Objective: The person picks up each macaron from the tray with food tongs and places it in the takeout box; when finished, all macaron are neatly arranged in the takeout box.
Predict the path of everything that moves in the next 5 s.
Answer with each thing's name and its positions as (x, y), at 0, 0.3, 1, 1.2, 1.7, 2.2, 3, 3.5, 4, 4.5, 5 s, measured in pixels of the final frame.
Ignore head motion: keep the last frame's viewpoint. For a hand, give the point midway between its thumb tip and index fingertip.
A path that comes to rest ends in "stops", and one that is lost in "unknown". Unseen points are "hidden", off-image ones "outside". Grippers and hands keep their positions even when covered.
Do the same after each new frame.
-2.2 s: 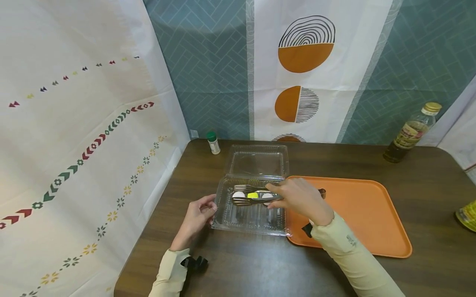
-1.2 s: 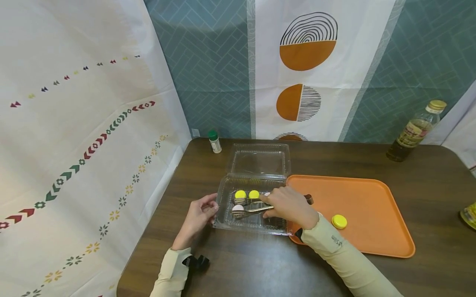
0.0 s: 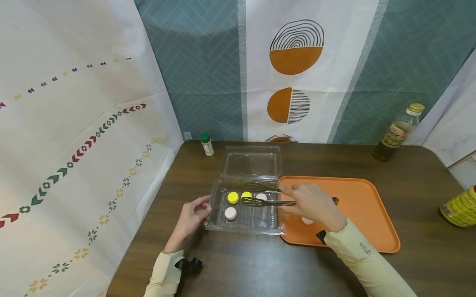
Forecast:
metal food tongs: (284, 196) (292, 197) (308, 202) (316, 203) (331, 206) (352, 216) (367, 230) (367, 219) (353, 205) (337, 194) (312, 188)
yellow macaron: (329, 221) (329, 221) (329, 221) (329, 221) (329, 221) (329, 221) (329, 221) (330, 209) (316, 197) (300, 189) (277, 184)
right hand: (278, 201) (286, 200) (303, 203) (309, 205) (326, 209) (347, 220) (361, 234) (363, 223) (347, 209) (331, 196) (307, 191)

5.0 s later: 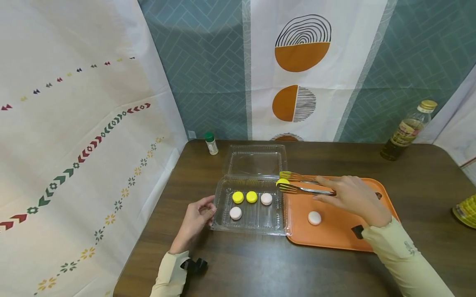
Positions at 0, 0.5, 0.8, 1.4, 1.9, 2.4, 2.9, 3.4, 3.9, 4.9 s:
metal food tongs: (319, 188) (297, 191) (285, 199) (281, 206) (286, 203) (299, 201) (317, 203) (331, 208) (348, 215) (353, 226)
yellow macaron: (283, 184) (262, 192) (252, 203) (250, 213) stops
right hand: (313, 191) (290, 194) (278, 202) (271, 211) (279, 206) (296, 203) (310, 205) (329, 208) (344, 216) (348, 230)

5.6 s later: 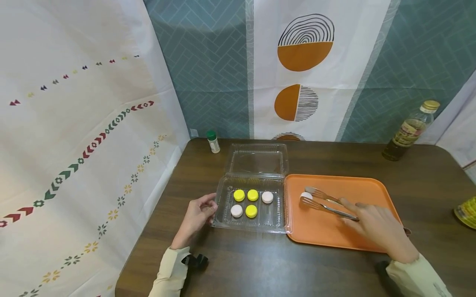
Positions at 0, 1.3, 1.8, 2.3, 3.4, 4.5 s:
metal food tongs: (343, 209) (309, 203) (299, 202) (297, 202) (303, 192) (333, 170)
pale pink macaron: (306, 198) (273, 202) (266, 211) stops
right hand: (340, 213) (303, 207) (295, 208) (292, 205) (296, 194) (329, 171)

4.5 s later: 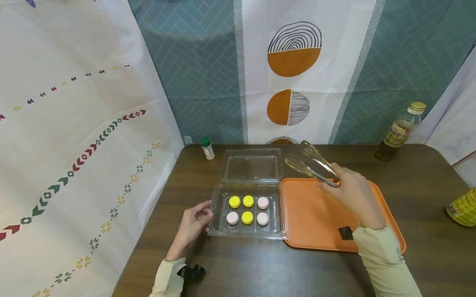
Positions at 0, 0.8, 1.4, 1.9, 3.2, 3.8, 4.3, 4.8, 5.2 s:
metal food tongs: (326, 173) (362, 174) (393, 183) (408, 199) (412, 212) stops
right hand: (322, 174) (358, 172) (393, 184) (404, 203) (403, 216) (394, 197) (349, 173) (317, 168) (298, 169)

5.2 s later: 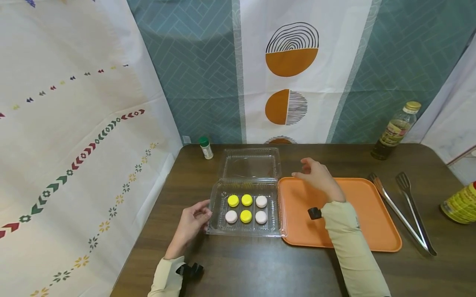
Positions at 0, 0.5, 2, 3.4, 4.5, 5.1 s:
left hand: (209, 208) (209, 208) (209, 208) (204, 207) (203, 221) (205, 223)
right hand: (296, 168) (281, 170) (277, 171) (283, 192) (280, 232) (283, 228)

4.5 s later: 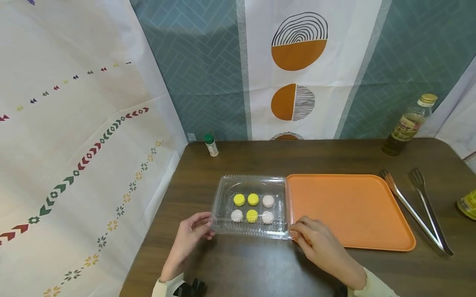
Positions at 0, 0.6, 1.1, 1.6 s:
left hand: (209, 220) (212, 222) (213, 217) (214, 211)

